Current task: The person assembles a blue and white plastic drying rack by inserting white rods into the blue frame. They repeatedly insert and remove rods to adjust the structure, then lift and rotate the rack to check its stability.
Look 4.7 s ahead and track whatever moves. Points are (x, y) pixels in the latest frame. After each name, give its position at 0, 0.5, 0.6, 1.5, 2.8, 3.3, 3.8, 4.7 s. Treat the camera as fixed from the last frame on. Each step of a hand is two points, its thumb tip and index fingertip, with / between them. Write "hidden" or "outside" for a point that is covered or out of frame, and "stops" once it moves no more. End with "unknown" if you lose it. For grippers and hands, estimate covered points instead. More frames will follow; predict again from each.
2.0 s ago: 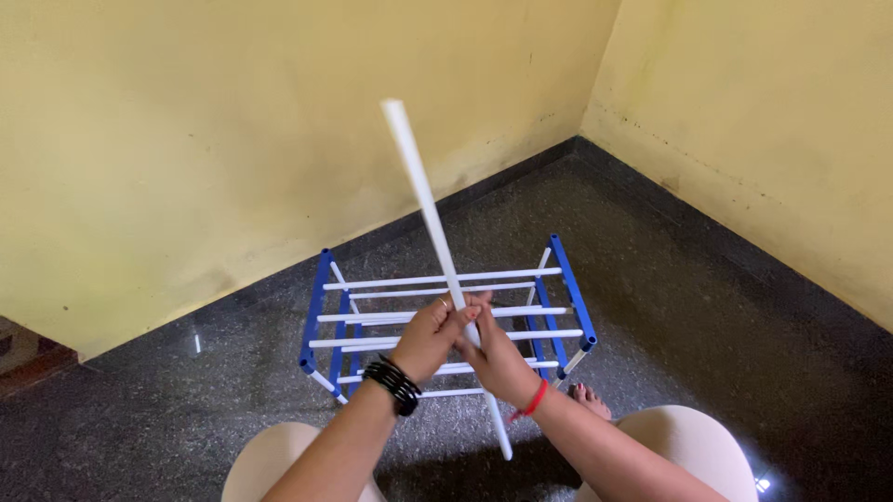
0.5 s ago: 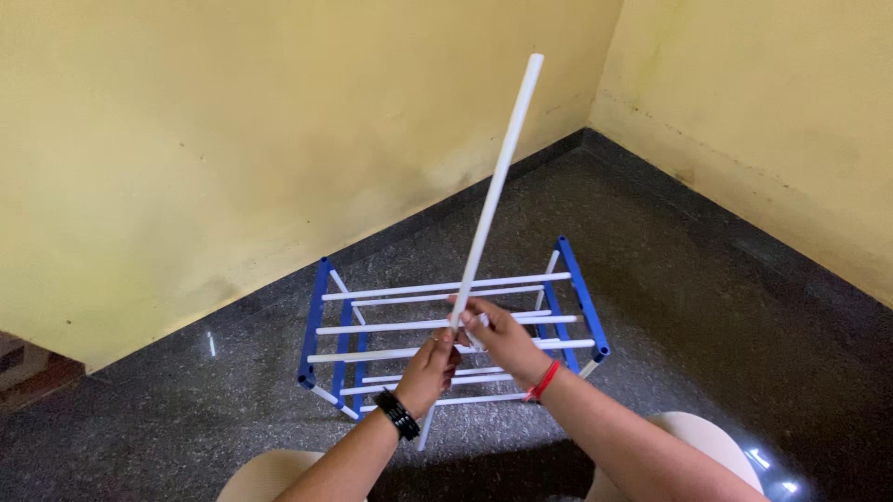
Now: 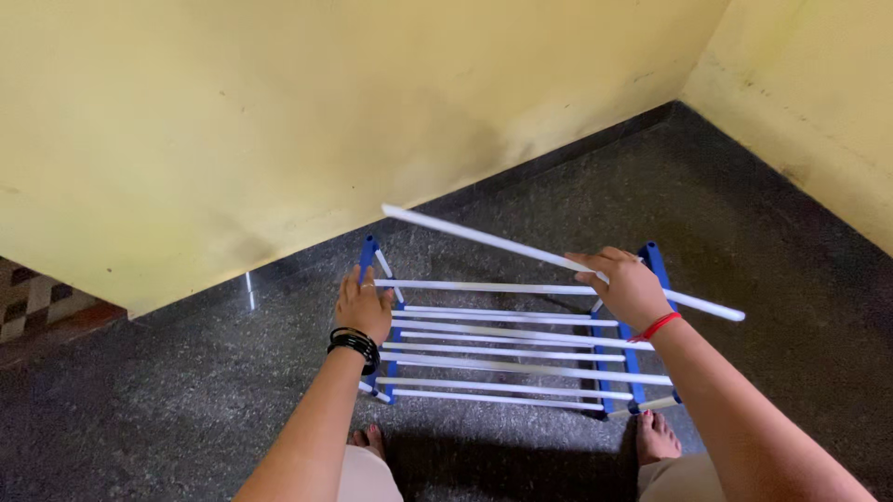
blue and white plastic rack: (509, 339) (517, 331) (517, 332) (518, 326) (520, 322) (519, 320) (494, 320) (480, 329)
white plastic rod: (564, 262) (537, 262) (544, 263) (543, 266) (539, 255) (532, 260) (508, 254) (486, 261)
left hand: (389, 291)/(367, 266) (382, 290)/(360, 271) (381, 288)/(359, 272) (367, 291)/(356, 268) (370, 293)/(358, 267) (372, 303)/(358, 268) (363, 291)/(350, 260) (493, 276)/(490, 260)
right hand: (576, 275)/(568, 254) (539, 267)/(530, 254) (543, 268)/(535, 255) (543, 271)/(534, 260) (543, 261)/(538, 252) (536, 262)/(534, 259) (579, 264)/(556, 244) (632, 265)/(628, 284)

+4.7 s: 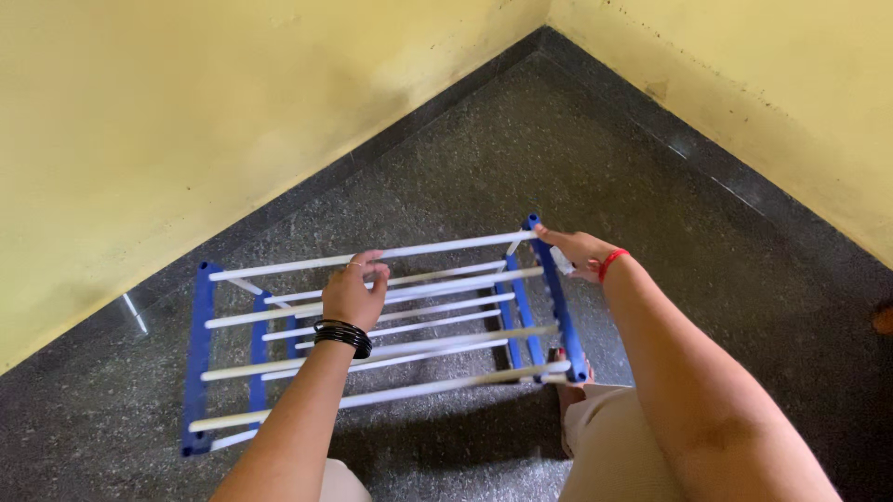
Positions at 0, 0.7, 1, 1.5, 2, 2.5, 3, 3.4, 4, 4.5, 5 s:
blue and white plastic rack: (384, 335) (373, 337) (372, 336) (373, 336) (373, 337) (368, 340) (360, 346) (358, 348) (397, 327) (408, 325) (389, 317)
white plastic rod: (374, 255) (354, 262) (353, 261) (352, 261) (350, 262) (348, 266) (346, 266) (339, 271) (356, 272) stops
crumpled white paper: (562, 259) (548, 267) (550, 265) hidden hidden hidden hidden hidden hidden hidden (579, 276)
left hand: (385, 272)/(379, 253) (403, 284)/(382, 246) (405, 288)/(380, 247) (408, 288)/(377, 243) (409, 290)/(379, 246) (405, 267)/(406, 252) (402, 257)/(414, 255) (405, 264)/(411, 254) (198, 276)/(201, 276) (208, 273)/(211, 280) (197, 304)/(197, 309)
right hand: (536, 226)/(537, 244) (522, 237)/(515, 258) (520, 236)/(514, 253) (514, 240)/(524, 266) (512, 242)/(523, 271) (511, 258)/(523, 265) (508, 258)/(524, 254) (501, 262)/(518, 260) (526, 248)/(543, 250) (542, 244)/(555, 247) (546, 249)/(548, 250)

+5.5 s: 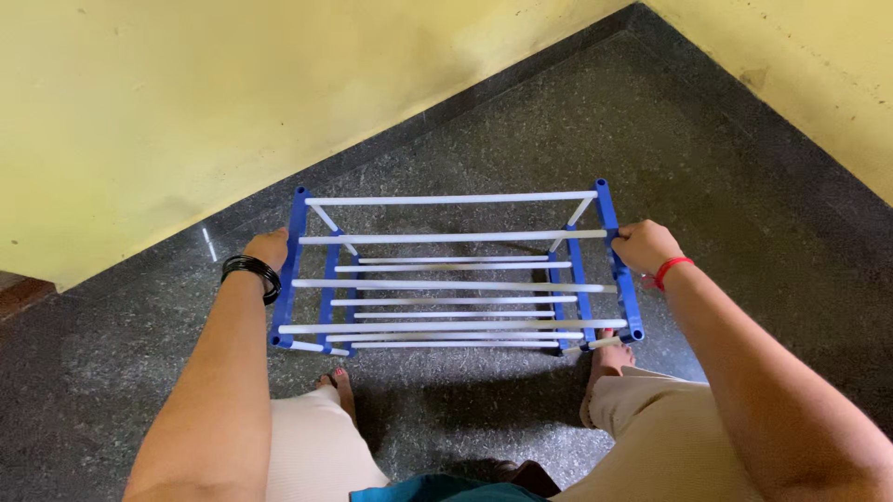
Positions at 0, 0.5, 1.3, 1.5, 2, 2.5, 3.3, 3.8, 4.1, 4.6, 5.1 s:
blue and white plastic rack: (455, 273) (448, 262) (431, 267) (430, 268) (426, 271) stops
left hand: (282, 231)/(280, 237) (291, 233)/(286, 226) (435, 275)/(434, 276) (452, 269)/(450, 278) (447, 275)/(452, 275) (436, 275)/(444, 273) (426, 278)/(436, 270) (426, 272)/(438, 266) (427, 269)/(437, 264) (431, 268)/(440, 265) (437, 268)/(445, 266)
right hand: (616, 242)/(613, 241) (630, 222)/(627, 206) (592, 274)/(608, 272) (593, 277)/(608, 278) (590, 281)/(602, 284) stops

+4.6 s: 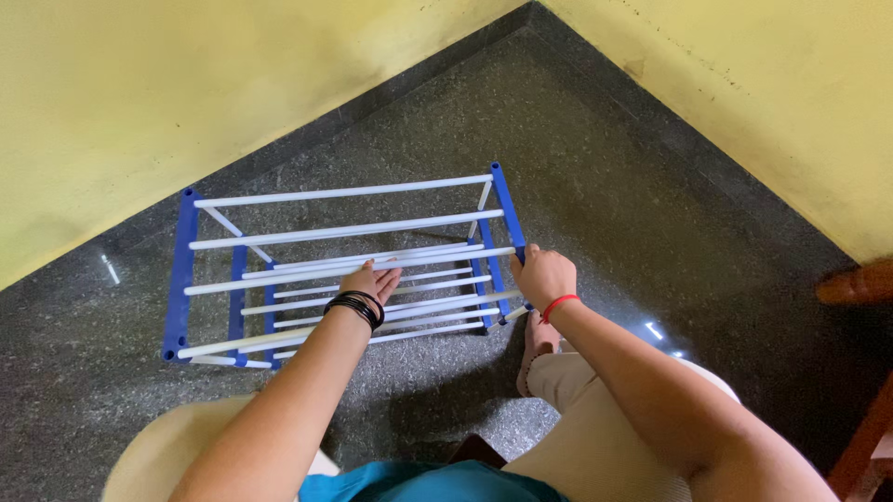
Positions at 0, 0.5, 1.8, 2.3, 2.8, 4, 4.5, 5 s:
blue and white plastic rack: (353, 268) (355, 263) (399, 245) (412, 239) (419, 233) stops
left hand: (365, 264)/(375, 260) (372, 263)/(381, 261) (220, 282)/(219, 271) (263, 339)/(221, 277) (269, 322)/(237, 287) (258, 310)/(265, 304) (238, 296)/(265, 297) (247, 296)/(272, 296)
right hand: (514, 256)/(531, 263) (515, 262)/(534, 263) (540, 233)/(560, 244) (387, 317)/(383, 284) (389, 292)/(391, 281) (390, 296)/(389, 283) (390, 299)/(389, 285) (385, 300)/(389, 292)

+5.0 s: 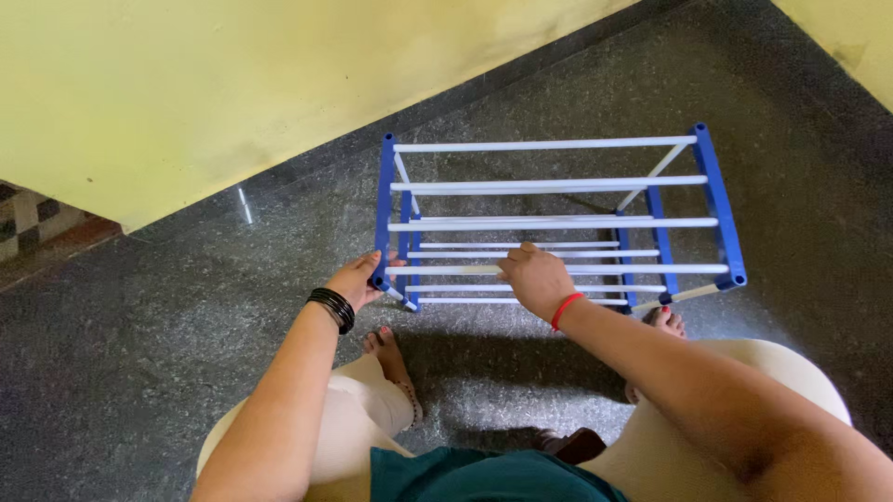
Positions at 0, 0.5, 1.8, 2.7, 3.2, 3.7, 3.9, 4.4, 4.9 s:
blue and white plastic rack: (546, 222) (534, 229) (518, 206) (515, 230) (551, 69) (540, 116) (535, 187) (527, 234) (525, 226)
crumpled white paper: hidden hidden hidden (700, 283) (779, 255) (739, 288) (736, 286) (697, 283) (686, 274)
left hand: (376, 251)/(395, 255) (398, 279)/(389, 271) (374, 258)/(359, 215) (368, 216)/(353, 230) (290, 187)/(330, 179) (298, 190)/(322, 191) (350, 190)/(348, 191) (377, 213)/(377, 223) (382, 202)/(381, 215)
right hand: (501, 278)/(505, 272) (721, 209)/(716, 201) (695, 277)/(697, 225) (684, 249)/(693, 259) (761, 225)/(770, 196) (717, 264)/(719, 253) (734, 236)/(728, 247) (689, 238)/(692, 265) (689, 222)/(706, 201)

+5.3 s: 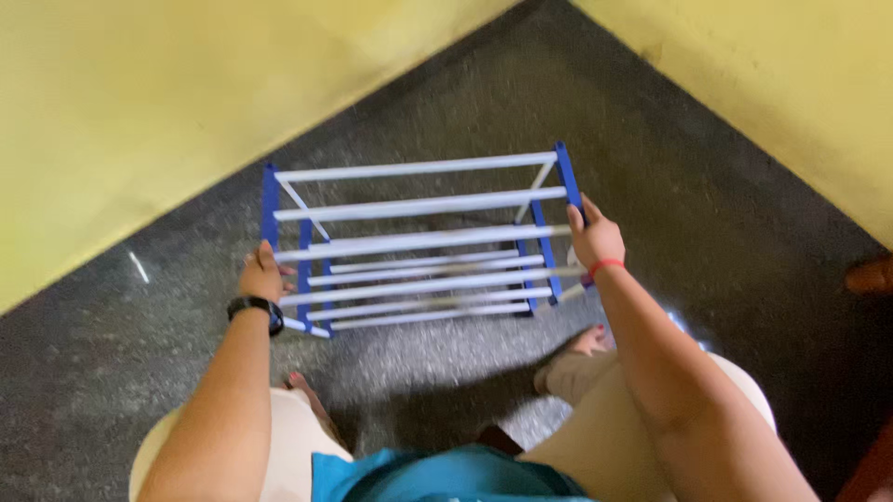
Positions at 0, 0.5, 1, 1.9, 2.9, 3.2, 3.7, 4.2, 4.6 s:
blue and white plastic rack: (424, 244) (436, 250) (439, 249) (427, 241) (460, 255) (465, 275) (469, 305) (460, 285) (462, 254)
crumpled white paper: (575, 258) (594, 274) (608, 253) hidden (550, 278) (547, 311) (407, 357) stops
left hand: (264, 249)/(273, 260) (255, 256)/(274, 282) (267, 240)/(284, 237) (511, 110)/(469, 94) (345, 232)/(358, 227) (333, 243)/(357, 252) (347, 275)/(372, 273) (349, 266)/(374, 278) (357, 263)/(385, 257)
right hand: (569, 209)/(581, 194) (612, 229)/(588, 244) (605, 214)/(591, 226) (431, 305)/(438, 265) (567, 250)/(547, 242) (577, 270)/(556, 271) (582, 316)/(557, 305) (564, 285)/(541, 270) (549, 273)/(527, 272)

